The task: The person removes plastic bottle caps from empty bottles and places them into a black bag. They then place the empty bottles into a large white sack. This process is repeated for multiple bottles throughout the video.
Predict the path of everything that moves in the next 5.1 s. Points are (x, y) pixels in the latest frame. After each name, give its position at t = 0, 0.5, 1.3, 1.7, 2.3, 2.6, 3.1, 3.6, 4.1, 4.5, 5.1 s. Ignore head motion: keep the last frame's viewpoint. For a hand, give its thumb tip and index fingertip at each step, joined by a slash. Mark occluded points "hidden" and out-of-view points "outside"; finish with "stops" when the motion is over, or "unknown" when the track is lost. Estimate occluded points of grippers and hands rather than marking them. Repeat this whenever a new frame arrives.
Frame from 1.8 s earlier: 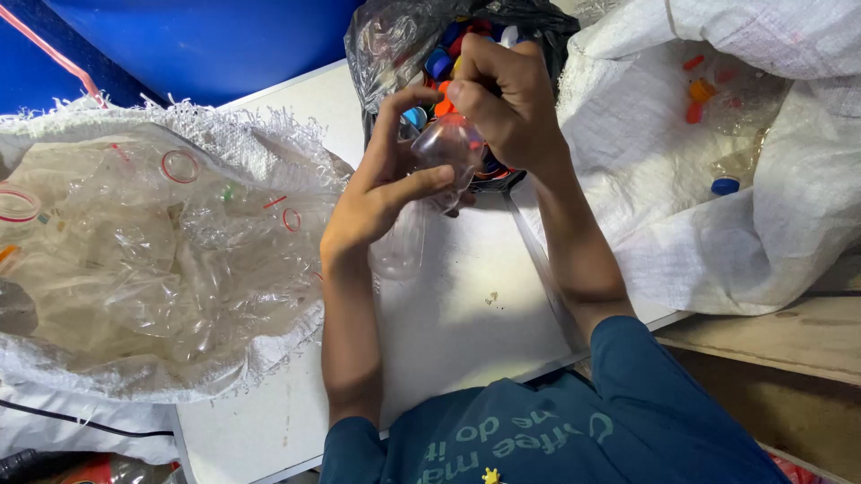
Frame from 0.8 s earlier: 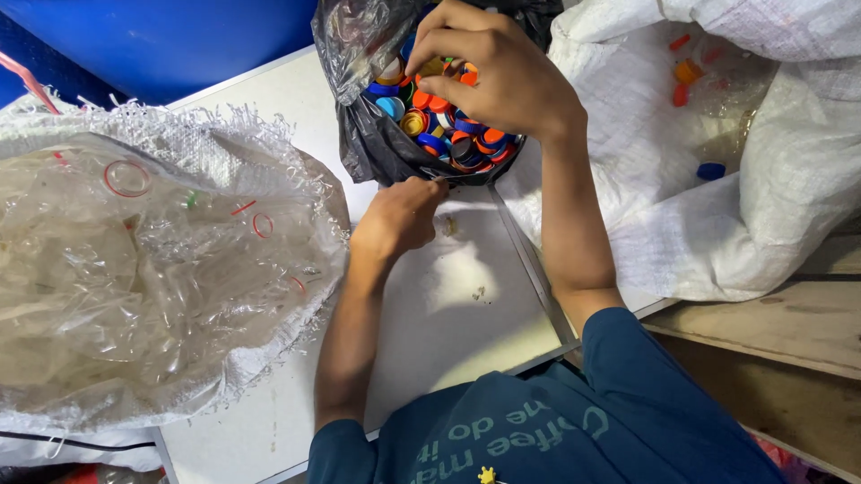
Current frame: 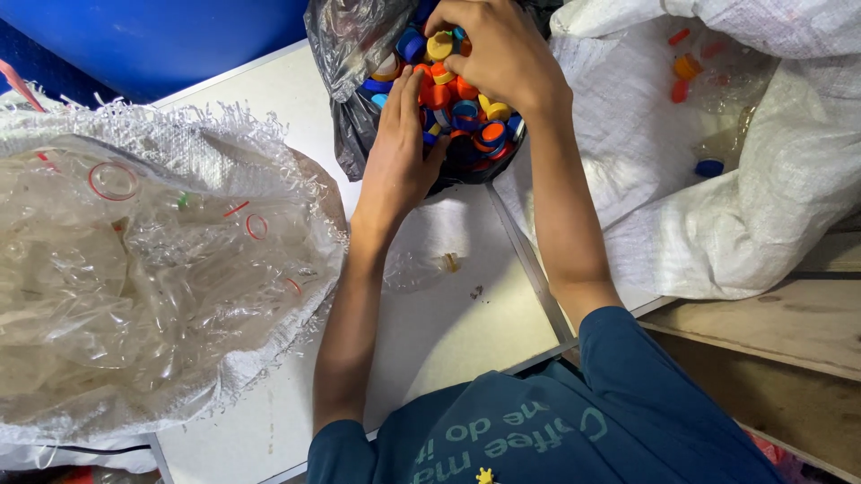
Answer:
clear plastic bottle with yellow neck ring: (410, 269) (410, 269) (417, 266) (428, 260) (409, 199) (402, 112) (467, 135) (483, 137) (483, 120) (470, 118) (478, 207)
left hand: (447, 139)/(414, 71) (443, 146)/(428, 95) (429, 271)/(448, 230) (440, 281)/(459, 241) (413, 209)/(380, 171) (384, 118)/(323, 80) (432, 225)/(461, 201) (483, 210)/(480, 190) (494, 158)/(489, 163) (479, 147)/(478, 152) (453, 238)/(475, 234)
right hand: (444, 54)/(435, 25) (451, 53)/(442, 27) (424, 66)/(436, 62) (422, 62)/(433, 59) (439, 112)/(374, 109) (399, 135)/(363, 56) (527, 101)/(510, 69) (522, 69)/(524, 76) (471, 27)/(498, 61) (449, 7)/(478, 44) (581, 151)/(540, 157)

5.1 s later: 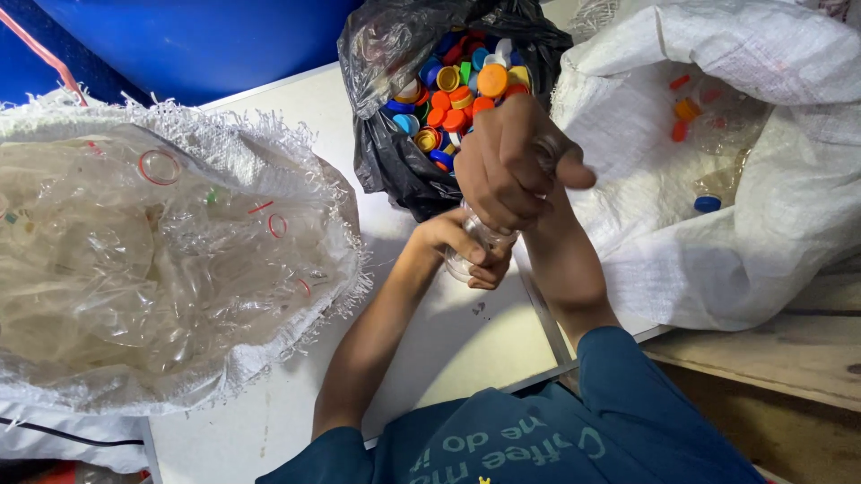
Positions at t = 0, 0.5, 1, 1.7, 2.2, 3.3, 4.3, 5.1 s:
clear plastic bottle with yellow neck ring: (494, 226) (489, 221) (474, 209) (382, 180) (141, 292) hidden hidden hidden
frayed white woven sack of clear bottles: (164, 258) (164, 258) (164, 258) (164, 258) (164, 258) (97, 304) (111, 285) (142, 262)
left hand: (465, 255)/(486, 253) (503, 256)/(509, 233) (483, 241)/(479, 231) (364, 226)/(316, 186) (1, 360)/outside (248, 294)/(192, 269) (264, 214)/(232, 203) (261, 347)/(258, 323)
right hand: (593, 180)/(554, 183) (514, 166)/(536, 180) (508, 168)/(522, 183) (421, 194)/(401, 130) (183, 320)/(125, 266) (183, 155)/(211, 150) (234, 128)/(248, 93) (299, 302)/(223, 251)

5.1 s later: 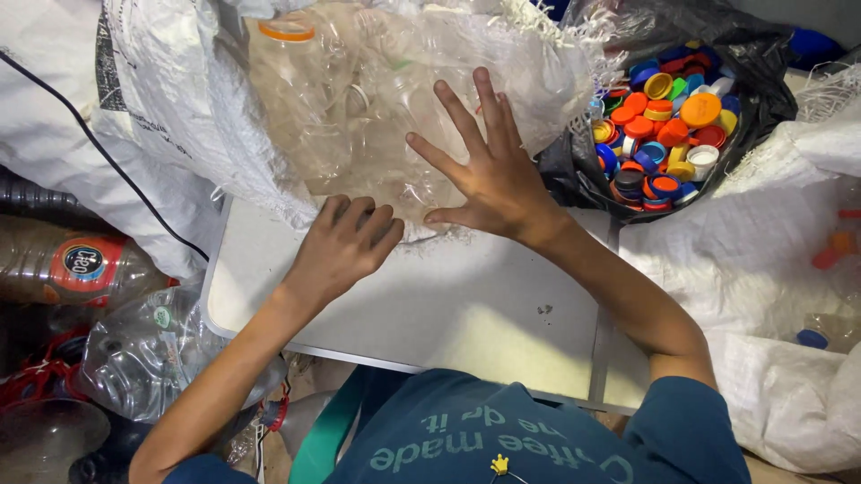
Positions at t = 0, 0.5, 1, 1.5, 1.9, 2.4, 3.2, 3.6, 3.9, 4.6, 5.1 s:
frayed white woven sack of clear bottles: (357, 108) (348, 114) (345, 121) (362, 129) (330, 126) (334, 114) (333, 121) stops
clear plastic bottle with red neck ring: hidden hidden hidden hidden hidden hidden hidden hidden hidden outside (832, 231)
red bottle cap: hidden hidden hidden hidden hidden hidden hidden hidden hidden outside (830, 181)
left hand: (377, 241)/(390, 220) (378, 271)/(386, 244) (293, 141)/(176, 74) (305, 164)/(230, 133) (450, 258)/(457, 247) (440, 243)/(451, 227) (784, 274)/(839, 241) (848, 223)/outside (848, 227)/outside outside (749, 225)/(747, 179)
right hand: (430, 225)/(409, 140) (444, 195)/(402, 136) (442, 204)/(423, 163) (516, 155)/(516, 143) (525, 87)/(507, 27) (570, 74)/(575, 17) (851, 251)/outside (812, 197)/(847, 191) unknown

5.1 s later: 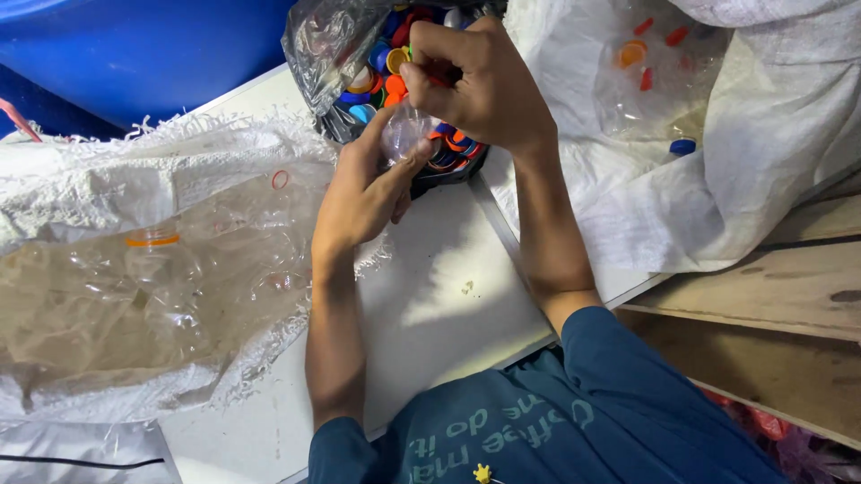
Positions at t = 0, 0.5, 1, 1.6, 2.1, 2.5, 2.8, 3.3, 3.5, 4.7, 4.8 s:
clear plastic bottle with red neck ring: (406, 137) (365, 159) (348, 186) (413, 228) (427, 231) (427, 231) (427, 231) (438, 228) (451, 156) (385, 130) (383, 132)
red bottle cap: (428, 81) (399, 102) (382, 128) (383, 77) (438, 86) (444, 89) hidden hidden hidden hidden hidden
left hand: (427, 144)/(410, 108) (405, 167)/(407, 139) (377, 178)/(363, 122) (443, 223)/(445, 203) (453, 171)/(443, 147) (446, 149)/(416, 95) (455, 170)/(444, 148) (448, 235)/(447, 213) (462, 185)/(434, 102) (446, 159)/(435, 155) (448, 155)/(416, 125)
right hand: (410, 73)/(435, 79) (390, 95)/(414, 96) (362, 123)/(381, 120) (382, 93)/(380, 74) (439, 91)/(431, 71) (447, 96)/(445, 71) (459, 68)/(446, 46) (443, 63)/(438, 52) (432, 87)/(422, 72) (384, 41)/(393, 72) (383, 31)/(394, 62)

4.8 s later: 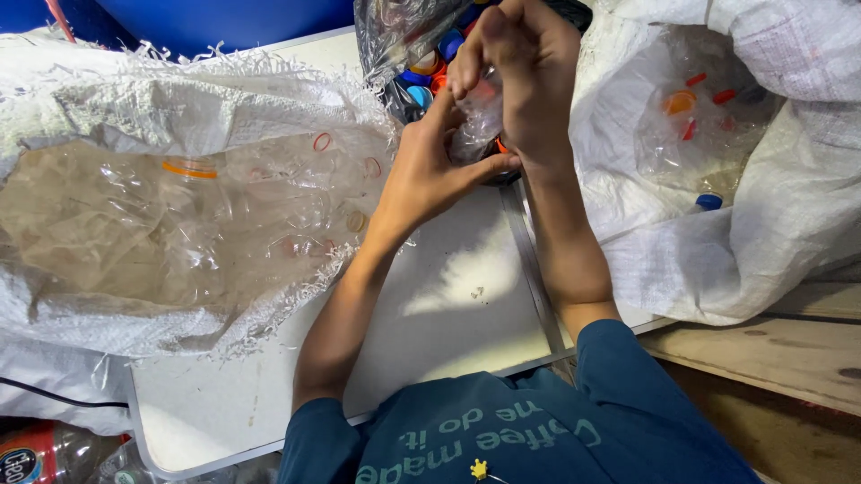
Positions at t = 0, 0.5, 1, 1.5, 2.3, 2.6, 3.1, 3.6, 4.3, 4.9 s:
frayed white woven sack of clear bottles: (188, 208) (188, 208) (188, 208) (188, 208) (188, 208) (188, 208) (188, 208) (141, 233) (90, 277) (126, 256)
clear plastic bottle with red neck ring: (480, 118) (484, 129) (467, 186) (491, 128) (481, 186) (440, 167) (264, 192) (240, 201) (212, 213) hidden
left hand: (513, 158)/(486, 121) (504, 160)/(494, 155) (484, 221)/(477, 210) (500, 142)/(476, 103) (499, 201)/(471, 211) (467, 198)/(447, 161) (250, 229)/(202, 172) (175, 171)/(168, 110) (141, 191)/(111, 175) outside
right hand: (502, 17)/(494, 51) (517, 31)/(507, 75) (507, 149)/(521, 166) (539, 13)/(524, 84) (508, 117)/(512, 150) (508, 104)/(482, 115) (327, 195)/(326, 158) (296, 198)/(286, 187) (272, 156)/(265, 136) (213, 208)/(178, 112)

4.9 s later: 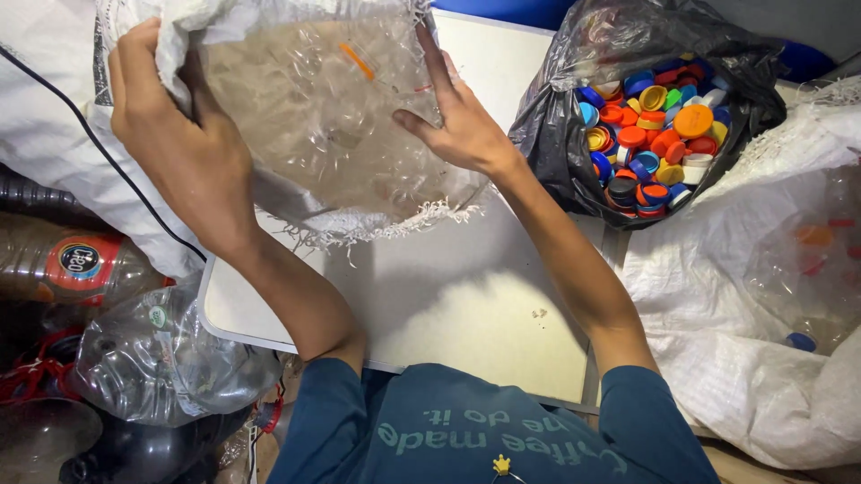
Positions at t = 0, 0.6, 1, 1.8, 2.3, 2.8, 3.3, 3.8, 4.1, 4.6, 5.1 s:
frayed white woven sack of clear bottles: (309, 121) (276, 143) (252, 111) (290, 130) (327, 125) stops
clear plastic bottle with wide orange cap: (796, 263) (796, 263) (796, 263) (796, 263) (796, 263) (796, 263) (843, 291) (805, 254) (801, 253) (697, 193) (650, 187)
left hand: (197, 77)/(174, 45) (143, 125)/(134, 107) (115, 55)/(54, 20) (213, 109)/(101, 62) (656, 273)/(676, 221) (766, 360)/(795, 341) (748, 316)/(769, 296) (823, 282)/(816, 248) (804, 278)/(832, 240) (733, 199)/(758, 148) (696, 186)/(733, 145)
right hand: (394, 121)/(424, 26) (385, 143)/(396, 55) (338, 72)/(343, 17) unknown

